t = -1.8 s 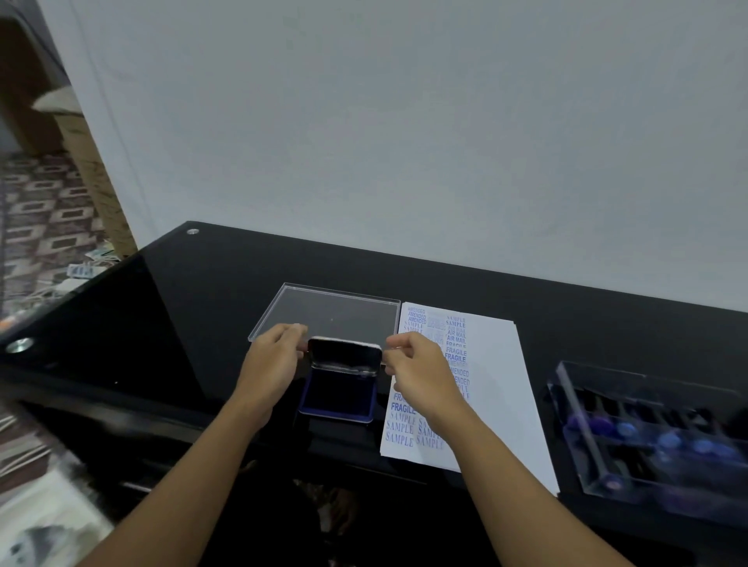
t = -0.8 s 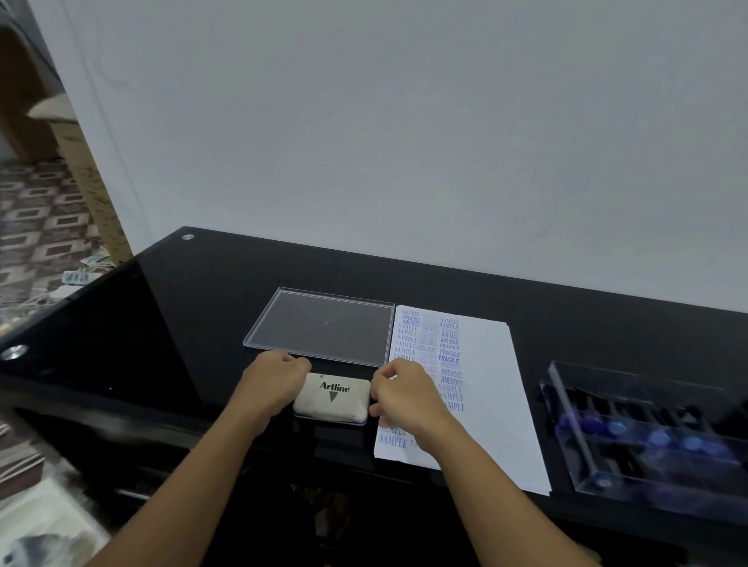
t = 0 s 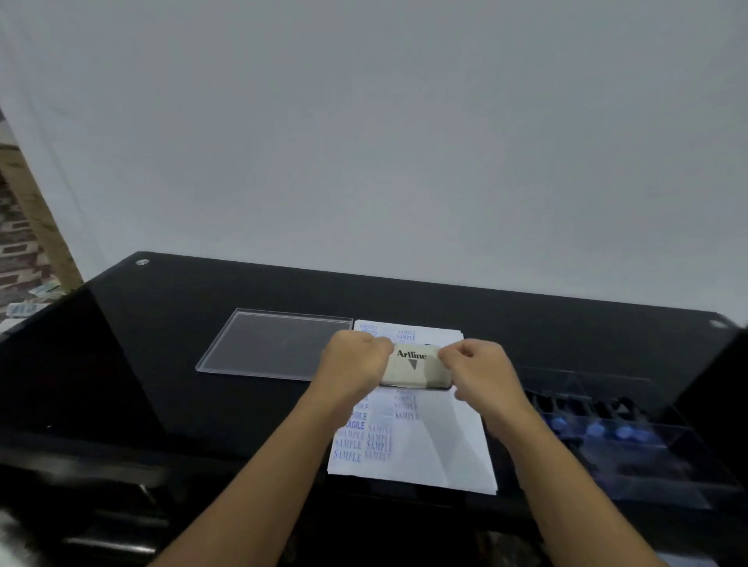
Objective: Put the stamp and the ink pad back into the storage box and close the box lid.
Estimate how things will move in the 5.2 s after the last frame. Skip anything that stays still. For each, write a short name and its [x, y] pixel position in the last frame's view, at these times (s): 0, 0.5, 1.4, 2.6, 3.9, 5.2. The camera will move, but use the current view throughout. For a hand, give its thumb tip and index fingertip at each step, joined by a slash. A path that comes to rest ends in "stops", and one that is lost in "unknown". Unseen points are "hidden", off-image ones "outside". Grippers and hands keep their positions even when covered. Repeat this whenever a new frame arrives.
white Artline ink pad: [414, 366] [636, 413] [678, 478] [654, 468] stops
clear plastic box lid: [278, 345] [278, 345] [278, 345] [278, 345] [355, 274] [607, 419]
left hand: [382, 348]/[379, 362] [620, 398]/[624, 415] [689, 449]/[692, 459] [293, 311]/[299, 316] [261, 258]/[281, 266] [521, 412]/[524, 431]
right hand: [450, 354]/[442, 367] [676, 399]/[672, 418] [708, 454]/[736, 481] [381, 332]/[380, 336] [449, 280]/[428, 292] [700, 419]/[688, 413]

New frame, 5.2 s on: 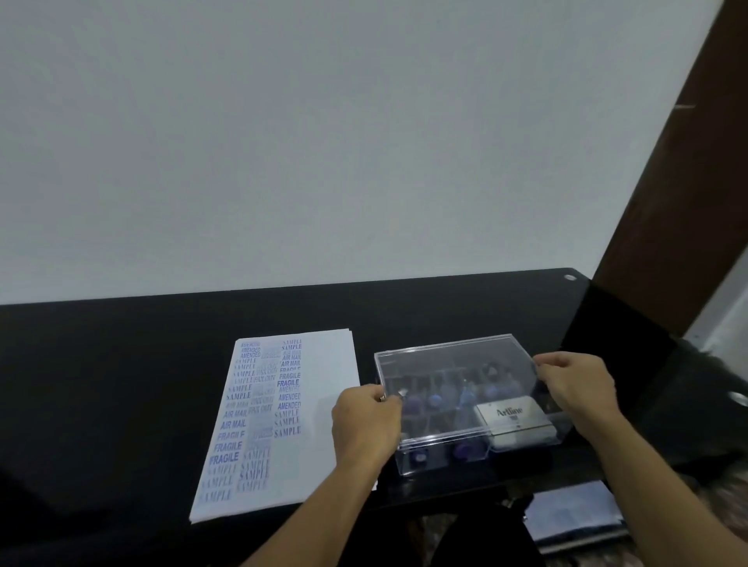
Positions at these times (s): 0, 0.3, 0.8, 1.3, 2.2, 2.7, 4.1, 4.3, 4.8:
white Artline ink pad: [514, 421] [514, 421] [514, 421] [514, 421] [458, 340] [431, 304] stops
clear plastic box lid: [464, 388] [463, 389] [463, 389] [463, 389] [420, 311] [399, 279] stops
clear storage box with stamps: [465, 412] [465, 412] [465, 412] [464, 411] [421, 329] [399, 294] stops
left hand: [387, 402]/[389, 420] [396, 402]/[401, 408] [445, 455]/[414, 383] [442, 445]/[417, 401] [395, 349]/[384, 330] [375, 308]/[366, 300] [337, 315]/[316, 289] [312, 332]/[294, 305] [237, 439]/[221, 407]
right hand: [540, 367]/[531, 364] [541, 373]/[531, 366] [540, 383]/[531, 368] [536, 438]/[527, 377] [470, 343]/[472, 306] [440, 302]/[445, 274] [428, 314]/[426, 295] [407, 329]/[404, 313] [364, 414]/[363, 395]

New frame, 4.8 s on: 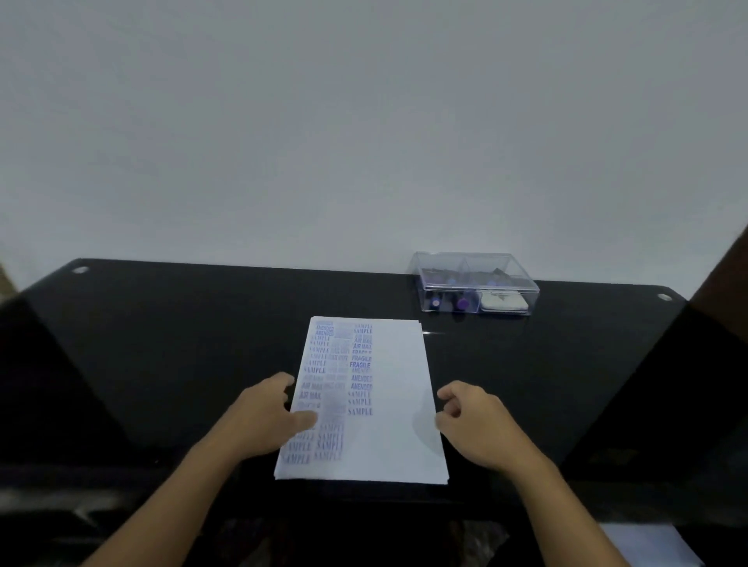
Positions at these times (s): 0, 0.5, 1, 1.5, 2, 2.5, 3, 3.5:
stack of stamped white paper: [365, 392] [364, 395] [362, 386] [364, 344] [368, 316] stops
left hand: [316, 413]/[301, 380] [311, 480]/[300, 396] [312, 457]/[302, 388] [321, 398]/[314, 349] [330, 355]/[321, 322] [343, 350]/[318, 323] stops
right hand: [438, 410]/[436, 391] [415, 475]/[419, 416] [412, 457]/[417, 417] [409, 397]/[417, 375] [412, 359]/[424, 354] [398, 351]/[411, 330] stops

